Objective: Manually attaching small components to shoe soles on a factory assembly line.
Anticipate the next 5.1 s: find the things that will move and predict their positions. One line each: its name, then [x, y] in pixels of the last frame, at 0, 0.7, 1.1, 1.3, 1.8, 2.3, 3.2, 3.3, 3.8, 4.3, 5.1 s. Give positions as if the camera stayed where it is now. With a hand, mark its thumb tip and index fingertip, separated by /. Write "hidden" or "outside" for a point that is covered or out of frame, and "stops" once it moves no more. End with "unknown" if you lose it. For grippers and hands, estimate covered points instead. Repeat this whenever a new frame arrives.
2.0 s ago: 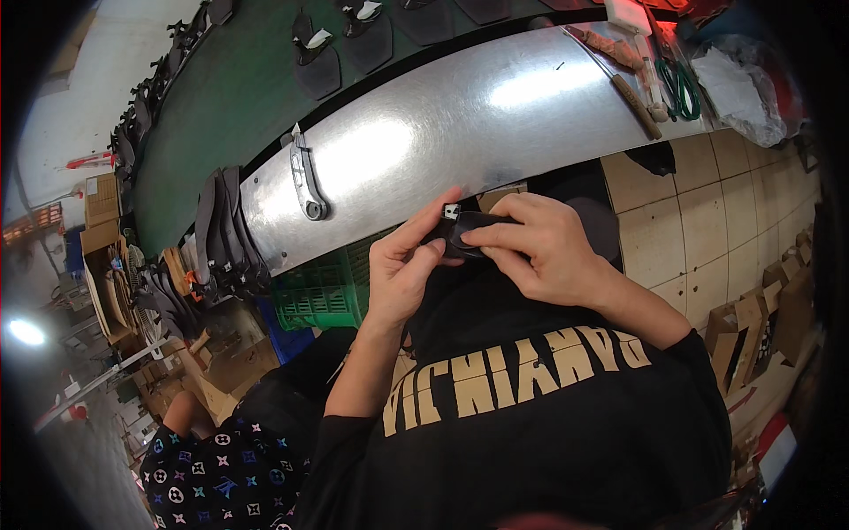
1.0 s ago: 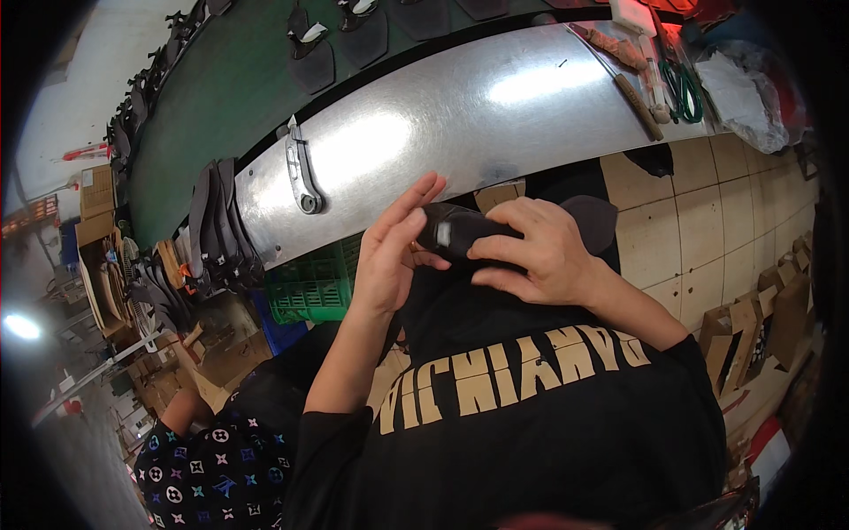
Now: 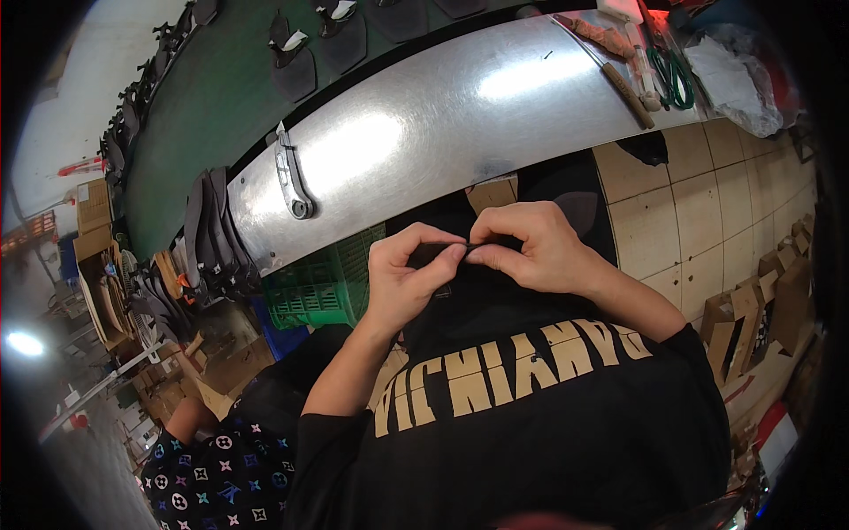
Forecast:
black heeled shoe sole: [496, 241] [419, 149] [425, 130] [433, 127] [477, 156] [482, 162] [356, 162] [347, 161] [403, 142] [247, 171] [247, 203]
wooden-handled metal awl: [612, 73] [594, 68] [452, 239] [452, 229] [449, 245] [451, 228] [437, 256] [435, 280] [425, 228] [449, 114] [447, 98]
silver utility knife: [291, 175] [291, 175] [291, 175] [291, 175] [291, 175] [291, 175] [291, 175] [291, 175] [291, 175] [291, 175] [422, 71]
left hand: [458, 249]/[458, 242] [383, 219]/[397, 206] [390, 193]/[417, 193] [391, 189]/[420, 191] [340, 207]/[401, 200] [310, 228]/[394, 213] [360, 187]/[393, 218] [359, 186]/[393, 214] [403, 179]/[430, 191] [254, 204]/[241, 196] [258, 99]/[237, 96]
right hand: [479, 255]/[483, 241] [598, 86]/[601, 64] [471, 242]/[445, 204] [464, 232]/[443, 200] [458, 249]/[442, 211] [474, 231]/[458, 224] [451, 266]/[452, 261] [453, 283]/[451, 279] [425, 250]/[407, 220] [466, 131]/[442, 116] [447, 115]/[430, 99]

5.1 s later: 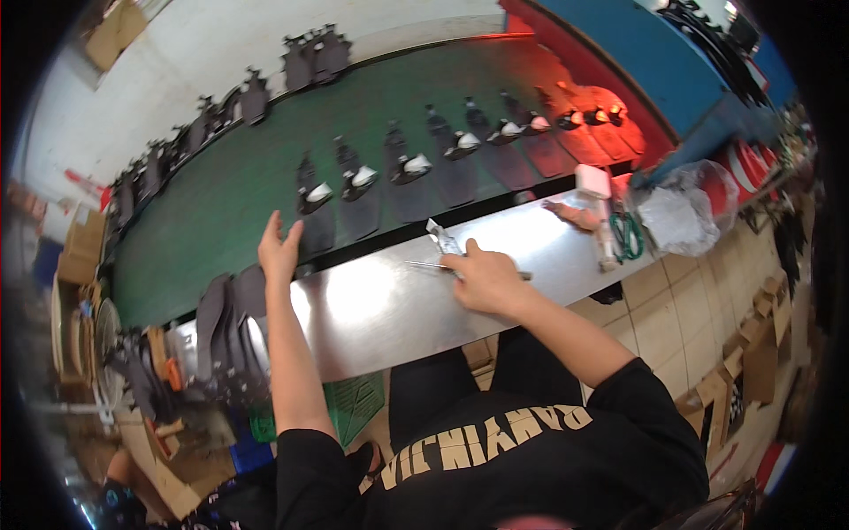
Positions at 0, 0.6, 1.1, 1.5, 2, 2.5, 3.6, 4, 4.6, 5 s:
black heeled shoe sole: [314, 208] [313, 205] [438, 312] [495, 341] [490, 364] [492, 366] [504, 373] stops
wooden-handled metal awl: [464, 269] [573, 227] [565, 255] stops
silver utility knife: [447, 244] [580, 210] [583, 235] stops
left hand: [298, 224]/[277, 213] [307, 193]/[297, 184] [420, 306]/[414, 285] [459, 356]/[458, 334] [445, 371]/[442, 344] [448, 376]/[446, 347] [456, 384]/[468, 354] [455, 374]/[464, 337] stops
right hand: [461, 281]/[447, 266] [584, 245]/[577, 215] [534, 269]/[530, 249] [514, 340]/[530, 314] [501, 382]/[490, 348] [502, 385]/[491, 351] [503, 382]/[490, 353] [497, 374]/[488, 365] [490, 396]/[486, 377] [488, 387]/[486, 373]

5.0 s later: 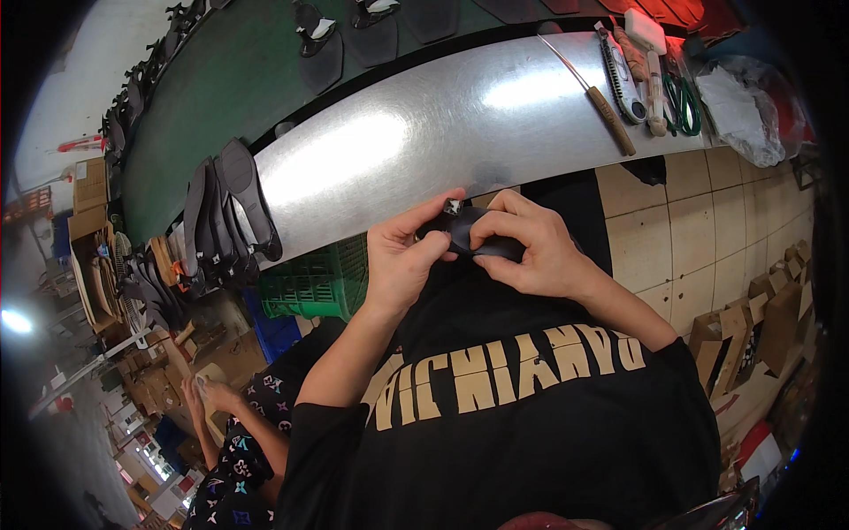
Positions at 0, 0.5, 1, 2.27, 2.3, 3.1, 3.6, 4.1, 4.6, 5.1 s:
black heeled shoe sole: [496, 242] [490, 233] [485, 241] [398, 142] [395, 142] [454, 129] [487, 160] [481, 174] [341, 212] [273, 146]
wooden-handled metal awl: [594, 97] [594, 97] [594, 97] [576, 85] [574, 82] [461, 193] [477, 210] [458, 237] [443, 235] [491, 204]
left hand: [443, 237]/[451, 194] [439, 235]/[451, 194] [429, 226]/[451, 212] [330, 207]/[334, 189] [337, 210]/[344, 193] [383, 183]/[407, 184] [338, 200]/[407, 206] [283, 242]/[392, 216] [342, 187]/[369, 215] [257, 198]/[298, 194]
right hand: [486, 261]/[483, 242] [483, 259]/[479, 243] [483, 245]/[490, 230] [538, 76]/[546, 41] [553, 84]/[559, 53] [461, 208]/[443, 187] [471, 218]/[448, 204] [469, 248]/[462, 243] [452, 244]/[451, 239] [486, 207]/[483, 208]

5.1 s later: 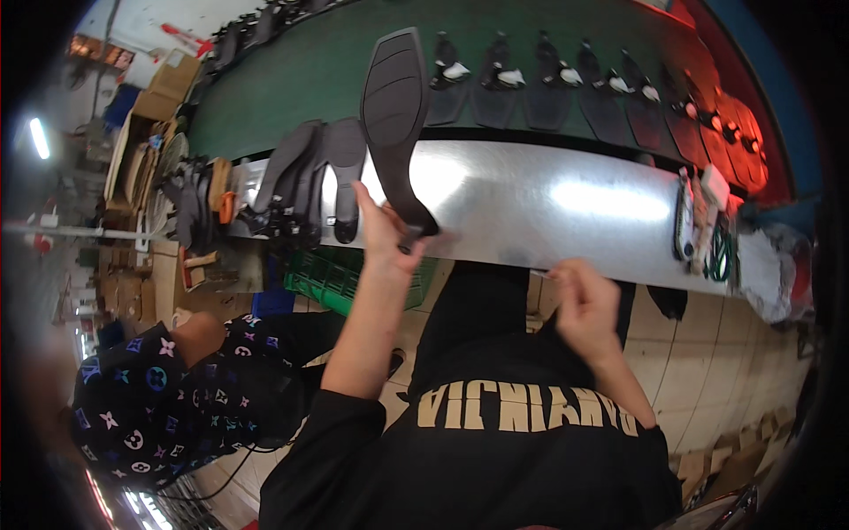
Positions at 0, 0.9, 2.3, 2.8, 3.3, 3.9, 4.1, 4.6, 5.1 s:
black heeled shoe sole: [393, 143] [333, 162] stops
black heeled shoe sole: [447, 87] [442, 86] [561, 288] [555, 291] [557, 296] [558, 312] [557, 317] [554, 320] [551, 312]
wooden-handled metal awl: [557, 277] [670, 201] [671, 225] stops
left hand: [367, 179]/[404, 195] [443, 74]/[428, 72] [514, 279]/[523, 247] [510, 283]/[516, 252] [511, 290]/[520, 257] [500, 298]/[522, 273] [497, 304]/[526, 280] [500, 305]/[532, 286] [506, 291]/[532, 264]
right hand: [557, 277]/[554, 277] [670, 231]/[671, 208] [572, 319]/[579, 269] [564, 318]/[568, 273] [567, 319]/[568, 276] [560, 326]/[562, 282] [557, 328]/[559, 285] [551, 327]/[554, 285] [552, 314]/[549, 304]

